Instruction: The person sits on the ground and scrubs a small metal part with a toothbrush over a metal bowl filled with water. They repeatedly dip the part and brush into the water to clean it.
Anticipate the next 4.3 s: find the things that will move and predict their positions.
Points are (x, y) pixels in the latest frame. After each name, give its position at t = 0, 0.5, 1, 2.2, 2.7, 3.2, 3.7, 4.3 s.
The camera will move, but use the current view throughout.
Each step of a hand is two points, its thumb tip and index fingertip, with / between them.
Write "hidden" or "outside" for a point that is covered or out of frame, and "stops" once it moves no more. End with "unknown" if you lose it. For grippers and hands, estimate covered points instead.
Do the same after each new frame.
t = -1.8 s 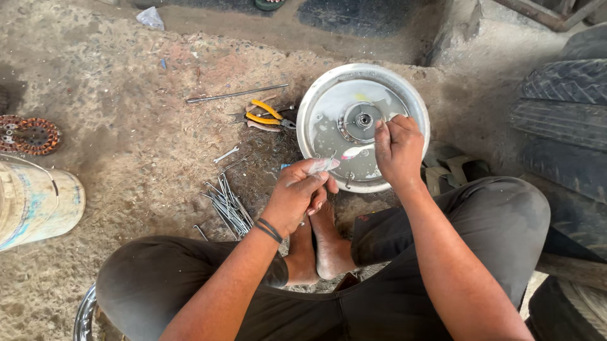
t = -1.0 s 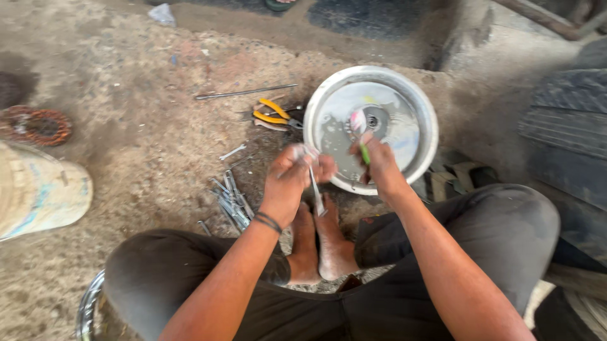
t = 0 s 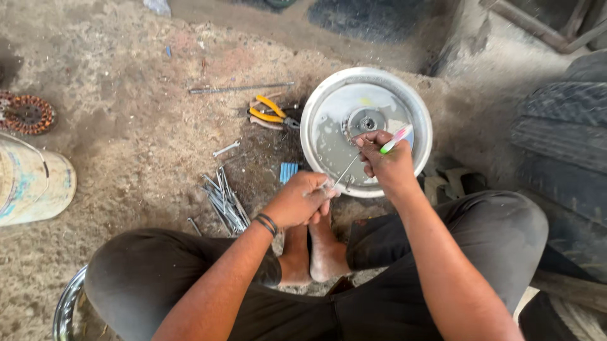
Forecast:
green and white toothbrush: (395, 140) (345, 149) (323, 170) hidden hidden (329, 165) (351, 128) (377, 129)
metal wheel spoke: (347, 170) (315, 134) (305, 148) (326, 140) (324, 143) (312, 150) (328, 143) (335, 147)
left hand: (333, 192)/(327, 203) (300, 165)/(307, 170) (304, 162)/(302, 176) (310, 168)/(305, 173) (311, 167)/(306, 172) (307, 160)/(308, 174) (316, 171)/(314, 187) (320, 180)/(320, 193)
right hand: (363, 143)/(363, 144) (340, 162)/(348, 154) (335, 174)/(332, 163) (347, 169)/(344, 162) (359, 155)/(361, 148) (342, 170)/(340, 165) (346, 150)/(347, 138) (363, 141)/(360, 133)

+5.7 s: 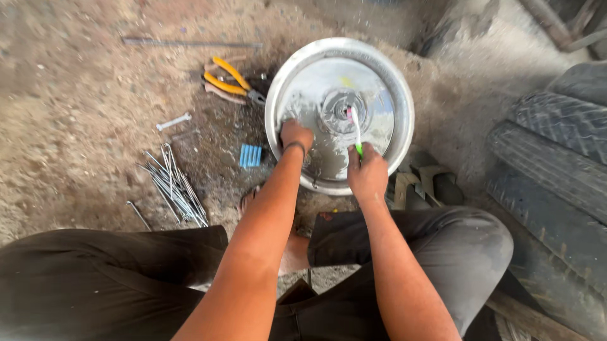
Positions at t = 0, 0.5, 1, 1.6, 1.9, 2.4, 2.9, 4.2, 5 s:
green and white toothbrush: (358, 137) (363, 140) (309, 172) (321, 172) (349, 198) (319, 186) hidden (378, 198) (387, 183)
metal wheel spoke: hidden hidden hidden hidden (323, 210) (275, 139) (219, 118) (321, 206) (331, 201)
left hand: (305, 127)/(301, 123) (312, 111)/(314, 117) (262, 137)/(265, 144) (243, 196)/(232, 190) (318, 193)/(321, 187) (272, 161)/(273, 164) (225, 155)/(225, 139) (303, 206)/(310, 208) (305, 205)/(300, 209)
right hand: (352, 149)/(357, 155) (355, 153)/(353, 157) (298, 193)/(315, 182) (321, 192)/(329, 190) (334, 223)/(338, 212) (326, 206)/(317, 201) (274, 185)/(286, 175) (386, 203)/(389, 195) (404, 186)/(409, 190)

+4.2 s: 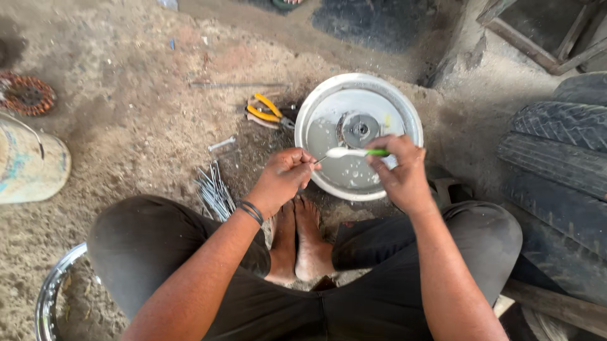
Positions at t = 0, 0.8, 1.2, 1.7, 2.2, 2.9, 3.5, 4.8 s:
green and white toothbrush: (361, 152) (368, 146) (345, 155) (343, 154) (347, 149) (367, 140) (365, 141) (364, 145)
metal wheel spoke: (322, 158) (328, 157) (331, 152) (332, 149) (328, 147) (331, 154) (328, 155) (323, 159)
right hand: (367, 156)/(368, 149) (382, 149)/(383, 148) (360, 161)/(363, 158) (357, 159)/(362, 157) (363, 156)/(366, 151) (381, 143)/(383, 139) (374, 144)/(378, 142) (376, 144)/(380, 144)

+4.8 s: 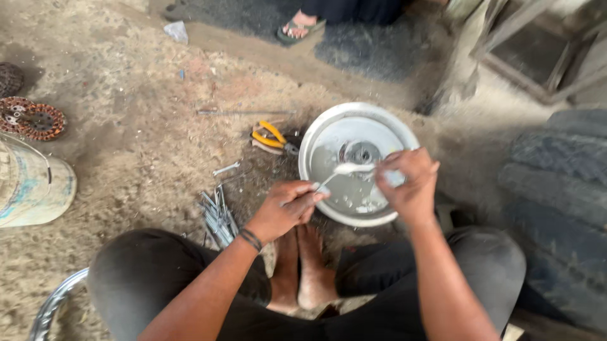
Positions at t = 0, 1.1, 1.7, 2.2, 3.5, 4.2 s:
green and white toothbrush: (365, 168) (356, 173) (365, 164) (371, 180) (305, 199) (337, 174)
metal wheel spoke: (325, 182) (323, 180) (330, 179) (342, 191) (275, 129) (325, 162)
left hand: (316, 194)/(324, 198) (321, 197)/(327, 196) (314, 194)/(325, 203) (328, 202)/(325, 209) (269, 159)/(281, 158) (305, 177)/(307, 183)
right hand: (377, 167)/(381, 167) (369, 182)/(370, 178) (368, 171)/(370, 171) (359, 185)/(357, 173) (303, 205)/(311, 213) (353, 174)/(353, 168)

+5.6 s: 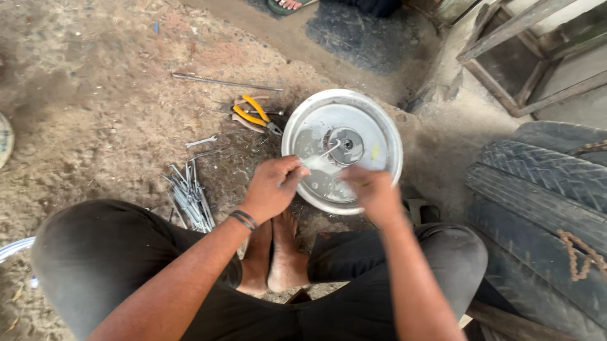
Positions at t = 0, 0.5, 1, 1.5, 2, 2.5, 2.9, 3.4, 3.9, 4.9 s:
green and white toothbrush: (332, 170) (359, 156) (363, 161) (342, 166) (323, 170) (318, 176) (345, 154) (343, 158) (327, 174) (349, 171)
metal wheel spoke: (324, 153) (323, 157) (323, 161) (319, 152) (318, 149) (319, 152) (315, 154) (316, 155) (323, 154) (304, 165)
left hand: (305, 170)/(303, 173) (305, 170)/(305, 171) (302, 174)/(303, 173) (298, 169)/(295, 173) (299, 167)/(296, 170) (300, 167)/(300, 176) (296, 168)/(299, 179) (301, 169)/(307, 184) (304, 171)/(306, 176) (304, 177)/(316, 159)
right hand: (351, 174)/(348, 171) (364, 166)/(360, 165) (365, 170)/(356, 170) (335, 180)/(336, 178) (331, 179)/(332, 184) (331, 182)/(329, 180) (345, 168)/(340, 171) (344, 168)/(339, 173) (335, 179)/(334, 184) (367, 157)/(359, 181)

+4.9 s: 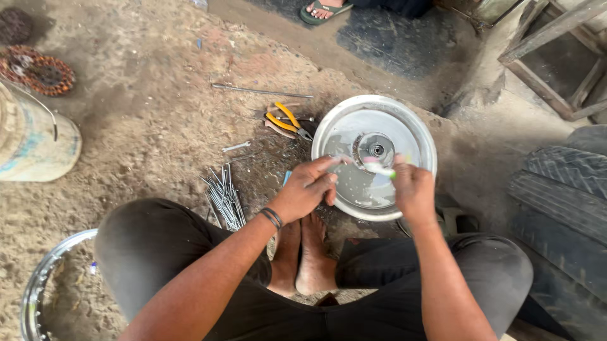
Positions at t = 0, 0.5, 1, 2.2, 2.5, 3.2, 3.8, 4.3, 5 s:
green and white toothbrush: (379, 171) (385, 175) (382, 176) (388, 178) (386, 186) (390, 182) (369, 188) (394, 177) (382, 175)
metal wheel spoke: (334, 166) (345, 181) (345, 181) (357, 199) (349, 194) (345, 196) (345, 197) (342, 197) (341, 186)
left hand: (333, 177)/(346, 159) (344, 183)/(358, 169) (345, 185)/(359, 169) (353, 201)/(371, 184) (352, 192)/(369, 183) (351, 198)/(367, 182) (353, 194)/(370, 183) (351, 190)/(368, 180) (343, 186)/(351, 189)
right hand: (398, 157)/(391, 181) (402, 152)/(406, 172) (401, 152)/(405, 174) (413, 149)/(417, 171) (409, 156)/(421, 176) (410, 153)/(414, 166) (393, 158)/(399, 171) (406, 153)/(408, 173) (398, 152)/(399, 170)

